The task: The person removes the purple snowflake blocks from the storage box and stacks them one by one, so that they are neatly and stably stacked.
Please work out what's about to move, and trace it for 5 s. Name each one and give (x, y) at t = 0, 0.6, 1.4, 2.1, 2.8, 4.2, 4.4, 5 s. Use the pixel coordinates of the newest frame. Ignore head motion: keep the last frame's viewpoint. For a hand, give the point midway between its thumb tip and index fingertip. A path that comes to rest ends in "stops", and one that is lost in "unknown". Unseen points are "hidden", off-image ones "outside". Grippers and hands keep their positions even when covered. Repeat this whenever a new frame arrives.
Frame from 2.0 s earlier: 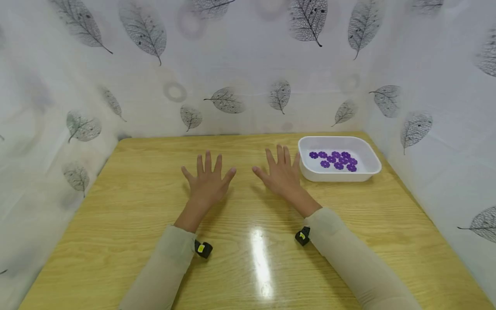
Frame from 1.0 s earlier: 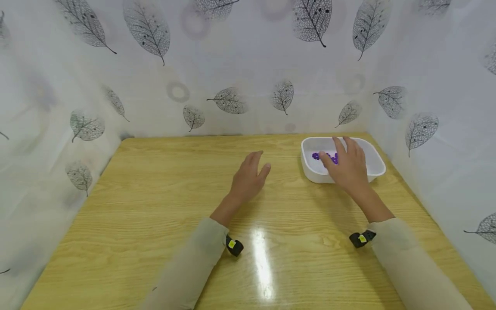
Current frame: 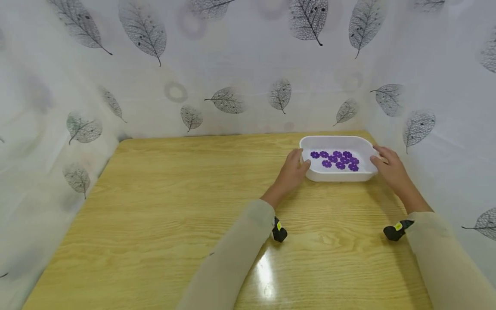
white plastic storage box: (340, 159) (341, 159) (330, 161) (314, 166) (296, 170) (253, 177) stops
left hand: (306, 153) (309, 156) (297, 159) (280, 165) (260, 170) (216, 178) (213, 178) (211, 179)
right hand: (374, 150) (380, 155) (368, 158) (352, 164) (334, 168) (292, 174) (289, 174) (288, 166)

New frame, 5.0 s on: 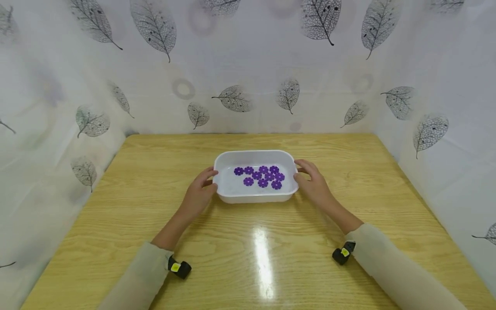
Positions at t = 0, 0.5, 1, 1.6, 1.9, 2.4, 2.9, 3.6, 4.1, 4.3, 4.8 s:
left hand: (217, 177) (217, 178) (217, 177) (213, 166) (228, 160) (250, 172) (248, 179) (249, 182) stops

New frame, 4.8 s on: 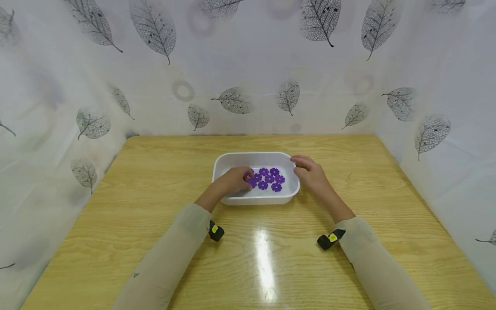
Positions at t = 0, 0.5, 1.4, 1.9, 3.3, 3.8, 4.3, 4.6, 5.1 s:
purple snowflake block: (251, 183) (252, 182) (256, 175) (248, 166) (192, 172) (193, 181) (193, 181) (193, 181) hidden
left hand: (252, 184) (254, 184) (257, 175) (250, 169) (193, 172) (193, 180) (193, 181) (193, 181) (196, 175)

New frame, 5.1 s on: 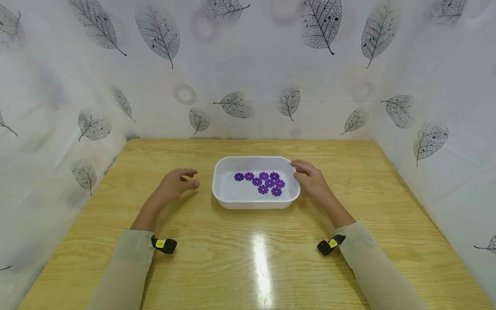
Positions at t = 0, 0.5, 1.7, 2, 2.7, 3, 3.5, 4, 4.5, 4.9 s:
purple snowflake block: (239, 177) (239, 177) (239, 177) (239, 177) (242, 176) (243, 176) (246, 179) (248, 181) stops
left hand: (197, 178) (218, 171) (244, 173) (243, 174) (245, 178) (245, 179) (247, 181) stops

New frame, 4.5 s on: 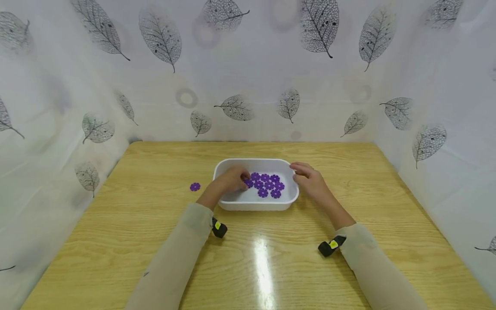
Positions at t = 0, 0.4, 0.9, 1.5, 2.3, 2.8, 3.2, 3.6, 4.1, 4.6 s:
purple snowflake block: (249, 183) (250, 183) (250, 183) (251, 182) (251, 170) (232, 167) (210, 167) (197, 177) (194, 183) (195, 184)
left hand: (248, 184) (250, 184) (251, 186) (252, 186) (253, 173) (235, 169) (213, 169) (199, 177) (195, 184) (196, 185)

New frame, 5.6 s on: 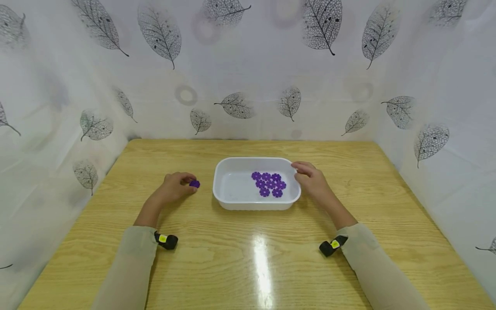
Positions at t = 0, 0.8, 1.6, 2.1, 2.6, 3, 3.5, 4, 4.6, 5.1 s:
left hand: (196, 184) (195, 178) (233, 168) (256, 179) (265, 188) (265, 191) (265, 193) stops

